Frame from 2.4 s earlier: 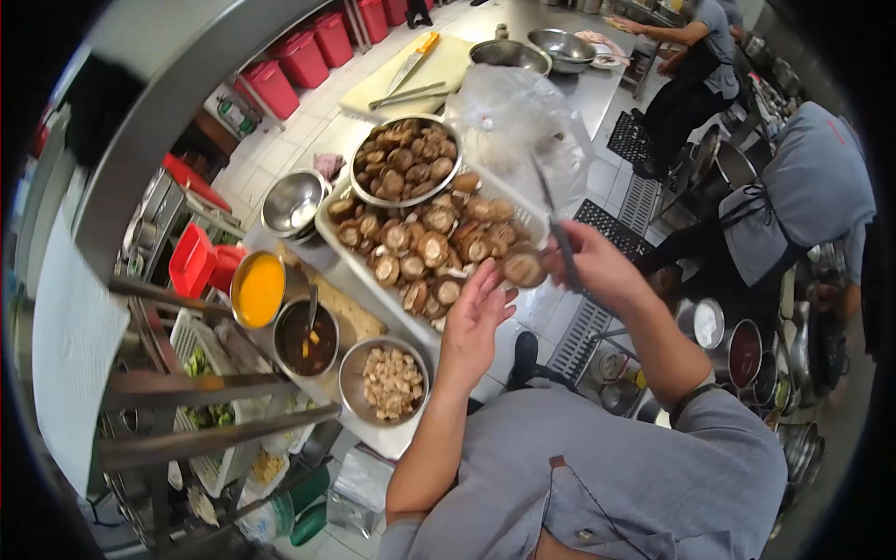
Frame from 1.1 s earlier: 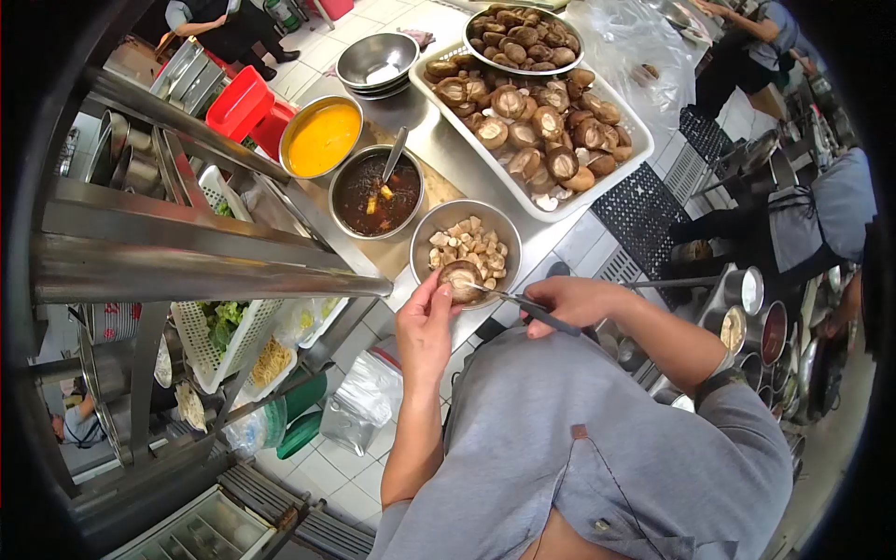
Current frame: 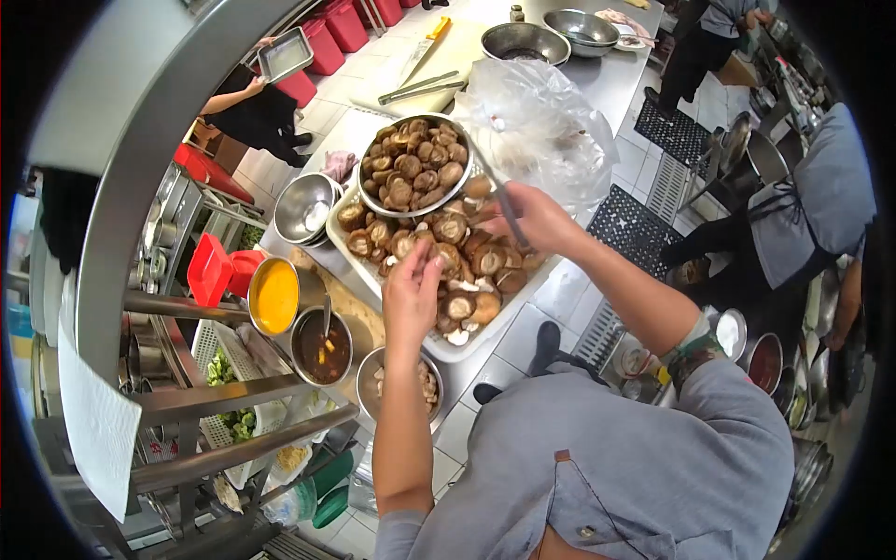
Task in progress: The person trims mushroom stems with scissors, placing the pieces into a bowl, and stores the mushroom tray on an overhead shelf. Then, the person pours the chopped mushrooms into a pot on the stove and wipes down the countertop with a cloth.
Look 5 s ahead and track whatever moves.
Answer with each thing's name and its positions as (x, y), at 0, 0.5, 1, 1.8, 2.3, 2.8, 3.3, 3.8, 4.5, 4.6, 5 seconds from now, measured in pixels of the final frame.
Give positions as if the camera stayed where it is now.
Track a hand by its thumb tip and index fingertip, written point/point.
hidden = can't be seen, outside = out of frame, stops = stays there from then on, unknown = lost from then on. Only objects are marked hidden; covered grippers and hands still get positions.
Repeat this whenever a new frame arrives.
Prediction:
dark-handled kitchen scissors: (501, 196) (563, 102) (562, 93) (466, 327) (430, 412) (411, 406) (392, 380) (419, 428) (487, 288) (519, 243) (566, 120)
clear plastic bag: (539, 129) (527, 106) (535, 103) (534, 120) (534, 120) (534, 120) (534, 120) (534, 120) (534, 120) (534, 120) (531, 111)
brown shiitake mushroom: hidden hidden hidden (409, 333) (392, 414) (389, 411) (363, 418) (370, 407) (464, 345) (459, 320) hidden
left hand: (436, 260)/(426, 244) (466, 250)/(462, 230) (543, 195)/(536, 166) (415, 349)/(395, 330) (387, 424)/(380, 410) (385, 423)/(376, 410) (358, 428)/(353, 417) (364, 420)/(360, 407) (455, 355)/(454, 334) (458, 323)/(456, 304) (507, 277)/(479, 236)
right hand: (488, 226)/(502, 211) (568, 114)/(575, 102) (568, 109)/(576, 103) (498, 351)/(498, 313) (444, 436)/(452, 405) (397, 422)/(414, 406) (394, 401)/(406, 391) (416, 462)/(433, 434) (469, 341)/(485, 320) (498, 286)/(516, 272) (568, 143)/(575, 137)

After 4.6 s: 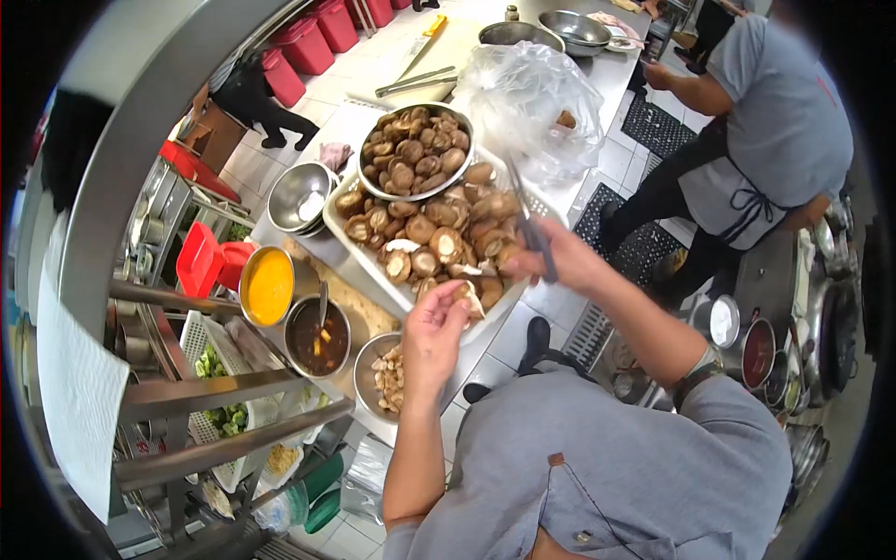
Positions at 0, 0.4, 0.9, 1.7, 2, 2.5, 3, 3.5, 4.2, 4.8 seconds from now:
dark-handled kitchen scissors: (526, 221) (564, 111) (553, 93) (582, 147) (605, 159) (585, 214) (453, 390) (449, 410) (545, 308) (516, 128)
clear plastic bag: (535, 109) (530, 102) (524, 102) (512, 130) (505, 145) (532, 122) (532, 122) (532, 122) (532, 122) (532, 113)
brown shiitake mushroom: hidden hidden hidden (516, 162) (504, 170) (515, 185) (410, 395) (394, 402) (451, 273) hidden
left hand: (466, 302)/(463, 284) (510, 260)/(482, 219) (527, 232)/(502, 195) (521, 163)/(504, 147) (501, 148)/(491, 156) (525, 191)/(510, 175) (413, 407)/(406, 386) (386, 413)/(382, 396) (441, 281)/(435, 265) (499, 232)/(474, 204)
right hand: (506, 263)/(523, 250) (566, 133)/(572, 128) (565, 110)/(565, 102) (596, 166)/(593, 161) (620, 179)/(618, 174) (597, 252)/(609, 219) (475, 412)/(480, 385) (455, 445)/(464, 417) (554, 336)/(565, 332) (534, 144)/(533, 135)

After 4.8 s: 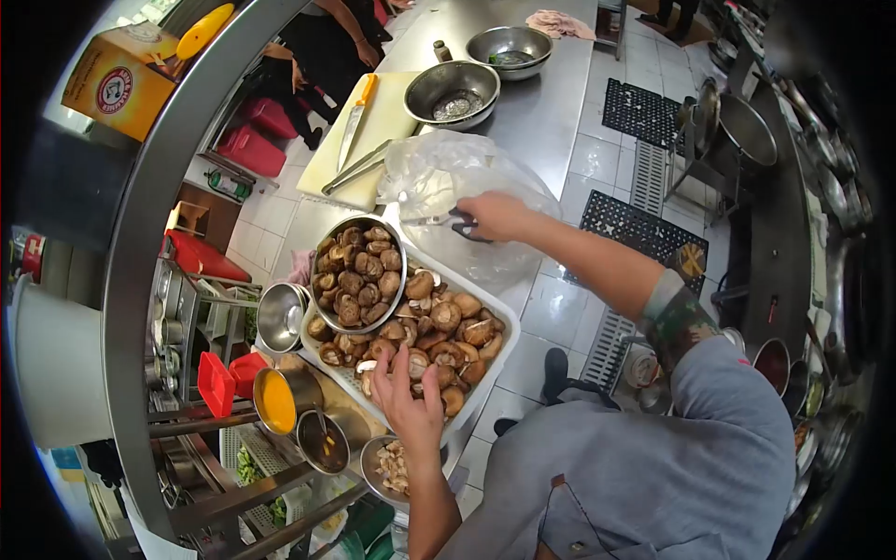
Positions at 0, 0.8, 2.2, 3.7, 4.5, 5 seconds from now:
dark-handled kitchen scissors: (451, 220) (416, 425) (427, 493) (479, 371) (526, 156) (554, 160)
brown shiitake mushroom: hidden (411, 421) (399, 490) (340, 369) hidden hidden
left hand: (434, 370)/(404, 349) (402, 426)/(407, 407) (386, 500)/(391, 487) (324, 382)/(319, 372) (506, 207)/(506, 199) (518, 208)/(505, 196)
right hand: (473, 233)/(472, 220) (436, 440)/(428, 416) (441, 519)/(448, 493) (494, 402)/(513, 386) (530, 172)/(539, 167) (544, 175)/(553, 177)

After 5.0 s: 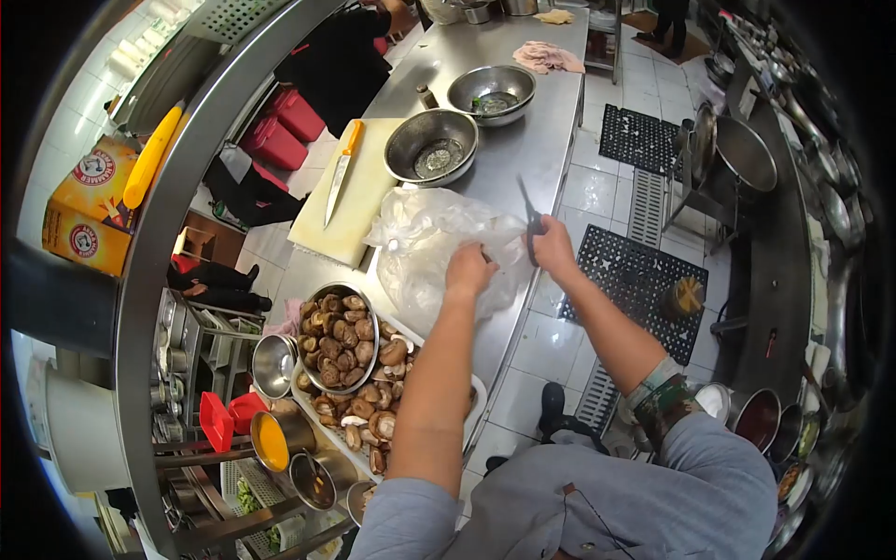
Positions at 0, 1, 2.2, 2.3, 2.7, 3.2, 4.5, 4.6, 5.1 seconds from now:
dark-handled kitchen scissors: (532, 218) (513, 240) (396, 527) (396, 529) (395, 530) (400, 531) (402, 529) (405, 521) (491, 438)
clear plastic bag: (445, 255) (442, 267) (444, 284) stops
brown shiitake mushroom: (486, 255) (472, 266) (374, 528) (378, 529) (372, 525) (382, 533) (363, 522) (361, 516) (341, 455)
left hand: (495, 269)/(483, 255) (481, 274)/(468, 258) (361, 534)/(368, 522) (363, 534)/(368, 522) (358, 530)/(363, 517) (365, 532)/(379, 525) (355, 532)/(349, 517) (353, 527)/(347, 511) (355, 461)/(347, 445)
right hand: (521, 235)/(530, 236) (499, 258)/(495, 253) (415, 543)/(409, 517) (414, 547)/(410, 523) (414, 547)/(409, 526) (415, 547)/(414, 528) (402, 554)/(423, 530) (406, 546)/(428, 523) (477, 455)/(499, 446)

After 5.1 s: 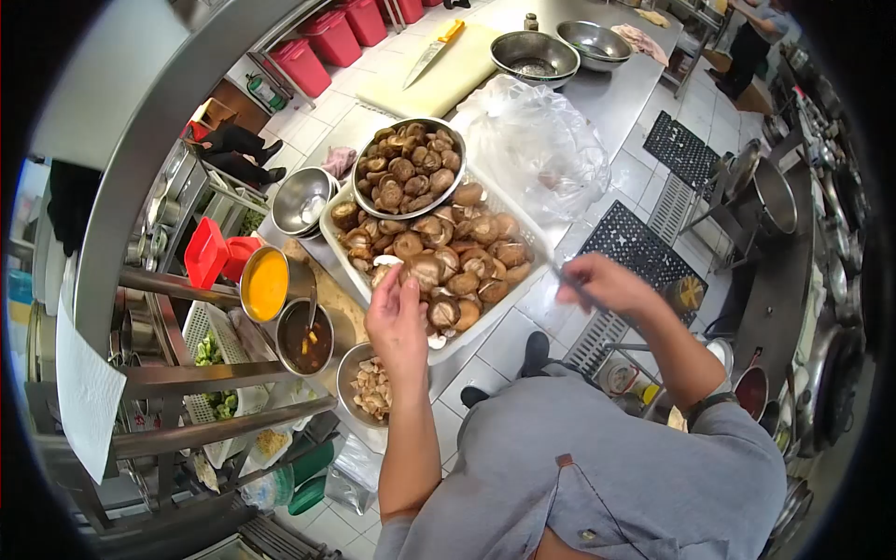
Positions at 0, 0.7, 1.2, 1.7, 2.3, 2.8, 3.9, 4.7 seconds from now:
dark-handled kitchen scissors: (571, 284) (538, 153) (558, 123) (456, 262) (396, 408) (434, 429) (492, 362) (513, 150)
clear plastic bag: (535, 147) (532, 150) (521, 137) (537, 152) (537, 152) (537, 152) (537, 152) (507, 132)
brown shiitake mushroom: hidden hidden (555, 150) (397, 300) (360, 404) (366, 406) (364, 311) hidden
left hand: (411, 281)/(400, 266) (520, 238)/(500, 211) (566, 208)/(552, 176) (390, 310)/(379, 293) (349, 410)/(354, 398) (356, 409)/(359, 400) (354, 325)/(347, 304) (453, 286)/(412, 258)
right hand: (555, 299)/(573, 300) (550, 172)/(553, 163) (549, 142)/(559, 147) (480, 313)/(485, 265) (416, 438)/(419, 405) (418, 441)/(438, 440) (483, 382)/(497, 380) (513, 164)/(522, 151)

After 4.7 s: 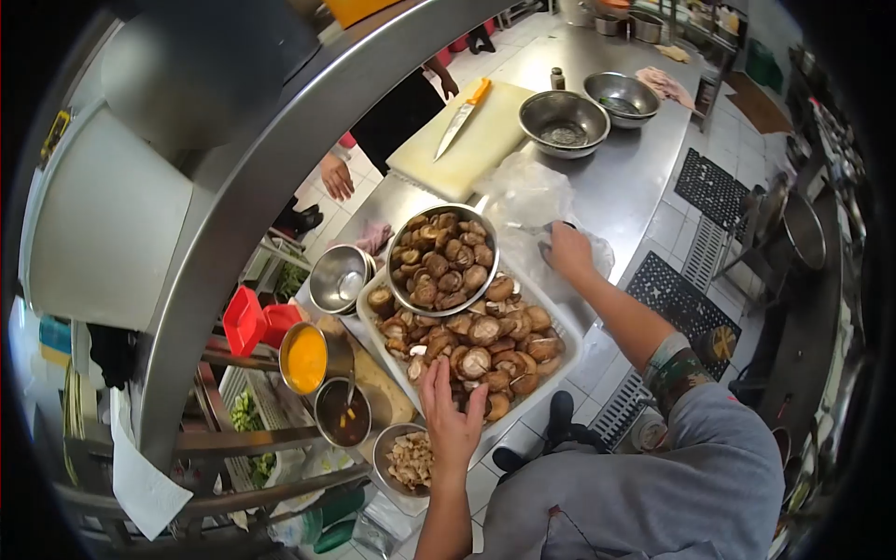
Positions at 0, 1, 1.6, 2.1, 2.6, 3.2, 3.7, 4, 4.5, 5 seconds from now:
dark-handled kitchen scissors: (546, 231) (356, 555) (364, 552) (383, 556) (468, 528) (410, 553) hidden hidden hidden hidden
clear plastic bag: (539, 213) outside outside outside outside outside (266, 528) (277, 513) (298, 502) (285, 517)
left hand: (483, 389)/(445, 362) outside outside outside outside outside (274, 538)/(265, 533) (286, 519)/(280, 511) (305, 503)/(302, 495) (300, 533)/(291, 522)
right hand: (546, 245)/(554, 231) outside/(351, 556) outside/(368, 558) outside/(394, 553) (471, 543)/(485, 533) (405, 559)/(416, 557) outside outside outside outside

